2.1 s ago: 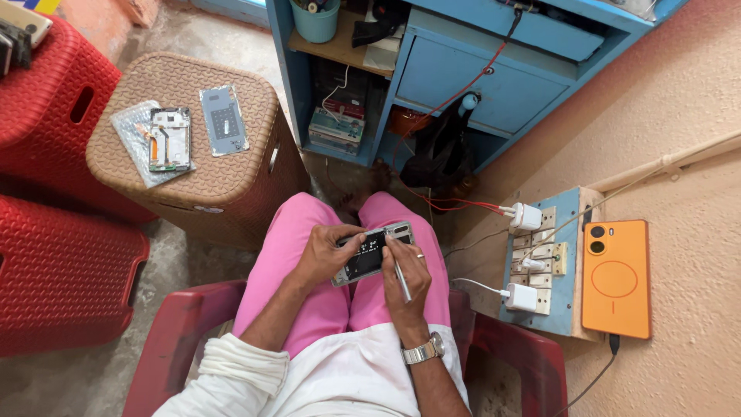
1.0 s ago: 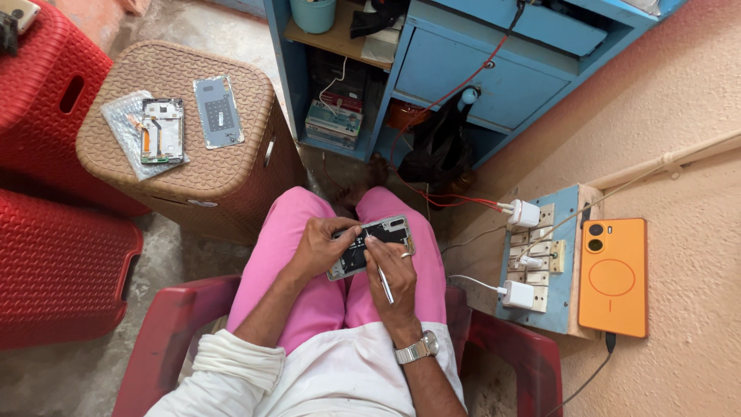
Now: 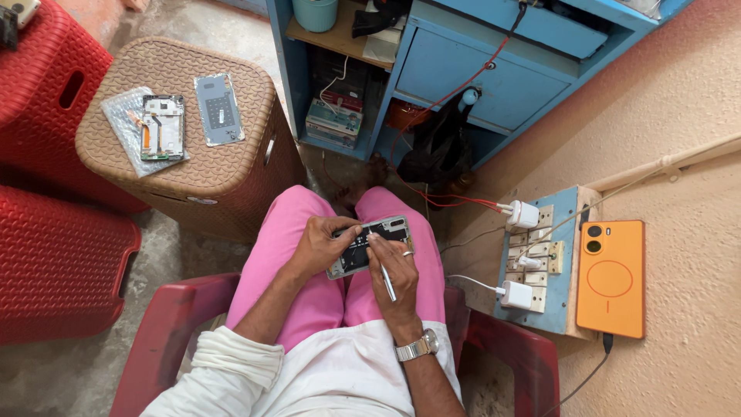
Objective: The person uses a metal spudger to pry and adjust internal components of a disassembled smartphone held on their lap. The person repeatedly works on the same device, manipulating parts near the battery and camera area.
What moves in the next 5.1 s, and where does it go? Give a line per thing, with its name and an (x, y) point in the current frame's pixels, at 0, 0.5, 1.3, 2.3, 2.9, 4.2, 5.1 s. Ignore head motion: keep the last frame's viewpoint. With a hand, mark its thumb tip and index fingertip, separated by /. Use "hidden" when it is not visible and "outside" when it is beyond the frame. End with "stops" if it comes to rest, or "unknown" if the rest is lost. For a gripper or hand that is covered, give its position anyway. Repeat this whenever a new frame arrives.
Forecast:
metal spudger: (383, 272) (385, 272) (387, 273) (402, 268) (402, 269) (414, 264) (398, 267)
right hand: (372, 250)/(372, 236) (374, 250)/(374, 234) (374, 250)/(374, 235) (390, 245)/(393, 231) (391, 244)/(393, 230) (403, 237)/(406, 224) (388, 241)/(390, 229)

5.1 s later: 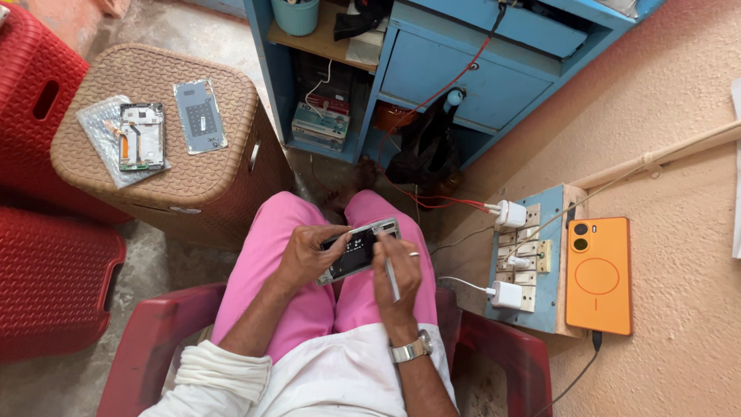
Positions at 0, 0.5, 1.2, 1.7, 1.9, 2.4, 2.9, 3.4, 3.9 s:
metal spudger: (389, 270) (387, 269) (362, 277) (362, 276) (368, 272) (369, 273) (368, 273) (367, 274) (389, 274)
left hand: (348, 237)/(350, 228) (336, 225)/(347, 226) (332, 211)/(349, 227) (339, 212)/(349, 227) stops
right hand: (378, 245)/(380, 232) (376, 245)/(379, 230) (353, 254)/(352, 240) (353, 253)/(353, 238) (359, 251)/(359, 235) (360, 251)/(360, 236) (358, 252)/(358, 236) (358, 252)/(358, 237) (375, 248)/(379, 234)

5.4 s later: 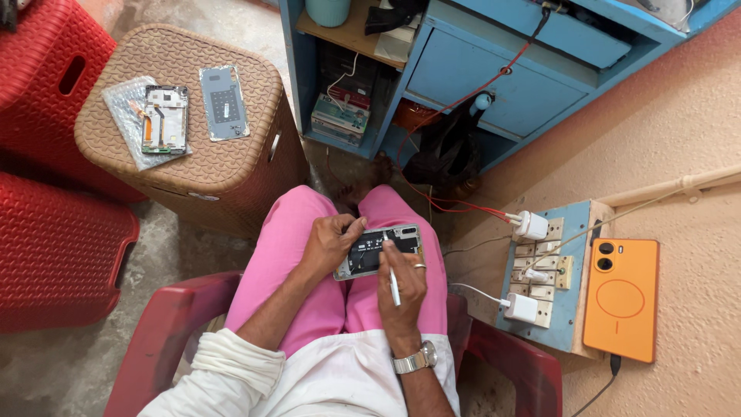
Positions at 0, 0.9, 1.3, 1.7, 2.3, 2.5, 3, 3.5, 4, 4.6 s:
metal spudger: (391, 275) (387, 274) (418, 264) (409, 260) stops
left hand: (365, 218)/(355, 236) (364, 216)/(353, 236) (369, 228)/(365, 229) (365, 230)/(366, 226) (350, 217)/(354, 215) (304, 180)/(312, 187) (366, 227)/(366, 226) (379, 224)/(372, 224) (369, 222)/(380, 229) (383, 226)/(385, 230)
right hand: (382, 257)/(386, 242) (376, 255)/(380, 239) (408, 245)/(410, 233) (398, 243)/(400, 229) stops

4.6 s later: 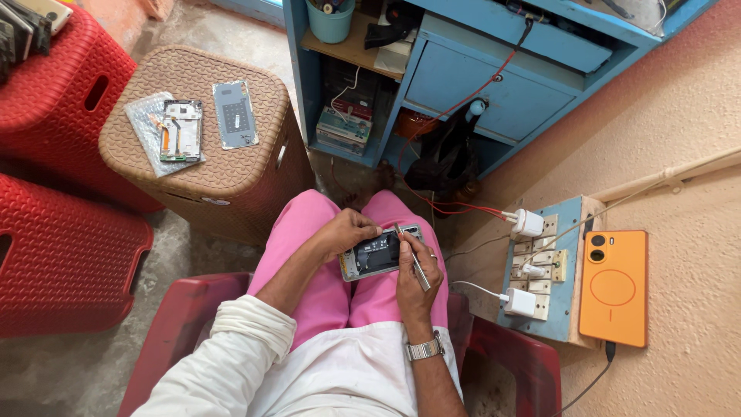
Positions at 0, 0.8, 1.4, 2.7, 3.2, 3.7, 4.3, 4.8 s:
metal spudger: (413, 259) (412, 259) (414, 264) (386, 282) (386, 282) (383, 282) (389, 279) (389, 279)
left hand: (386, 229)/(388, 233) (376, 231)/(385, 236) (367, 250)/(377, 236) (367, 244)/(375, 240) stops
right hand: (403, 244)/(403, 233) (401, 243)/(403, 233) (400, 249)/(402, 237) (378, 266)/(378, 252) (379, 264)/(379, 251) (374, 265)/(375, 252) (380, 263)/(382, 248) (380, 262)/(382, 247)

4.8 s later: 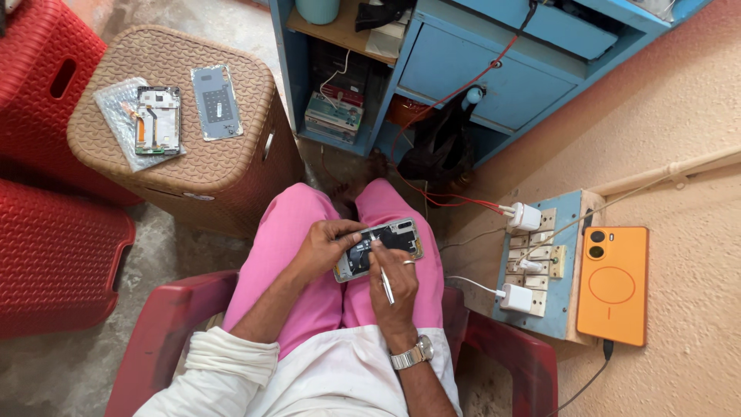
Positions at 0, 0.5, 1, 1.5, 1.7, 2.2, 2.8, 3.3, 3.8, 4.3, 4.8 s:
metal spudger: (382, 273) (397, 269) (383, 272) (382, 270) (387, 269) (380, 272) (388, 269) (396, 265) (388, 267) (403, 265) (385, 267)
right hand: (373, 256)/(375, 241) (385, 251)/(388, 237) (374, 255)/(374, 240) (373, 255)/(375, 238) (378, 252)/(381, 237) (369, 256)/(371, 241) (379, 253)/(381, 238) (386, 249)/(388, 234) (378, 251)/(382, 235) (392, 247)/(395, 233) (375, 253)/(377, 237)

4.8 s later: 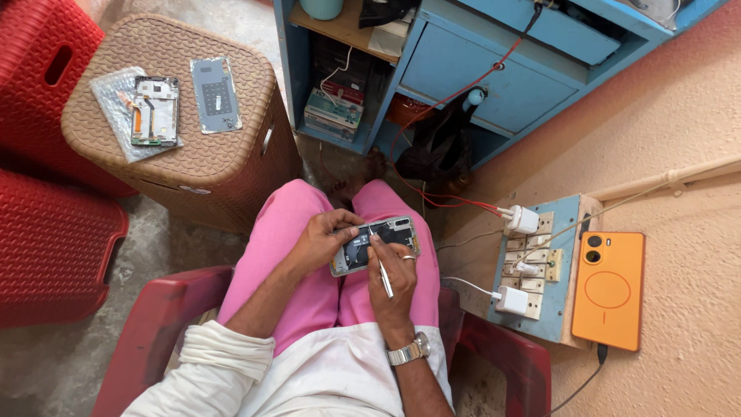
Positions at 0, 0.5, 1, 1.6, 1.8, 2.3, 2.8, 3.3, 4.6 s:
metal spudger: (381, 266) (380, 267) (386, 265) (403, 260) (399, 257) (396, 250) stops
left hand: (356, 230)/(361, 224) (356, 228)/(362, 223) (355, 229)/(360, 223) (356, 231)/(359, 222) (359, 227)/(360, 222) (354, 226)/(358, 218) (361, 227)/(361, 218) (361, 209)/(356, 203) (362, 226)/(358, 214)
right hand: (371, 251)/(374, 236) (371, 251)/(373, 235) (374, 248)/(377, 234) (390, 242)/(392, 229) (388, 240)/(390, 227) (385, 235)/(386, 222) stops

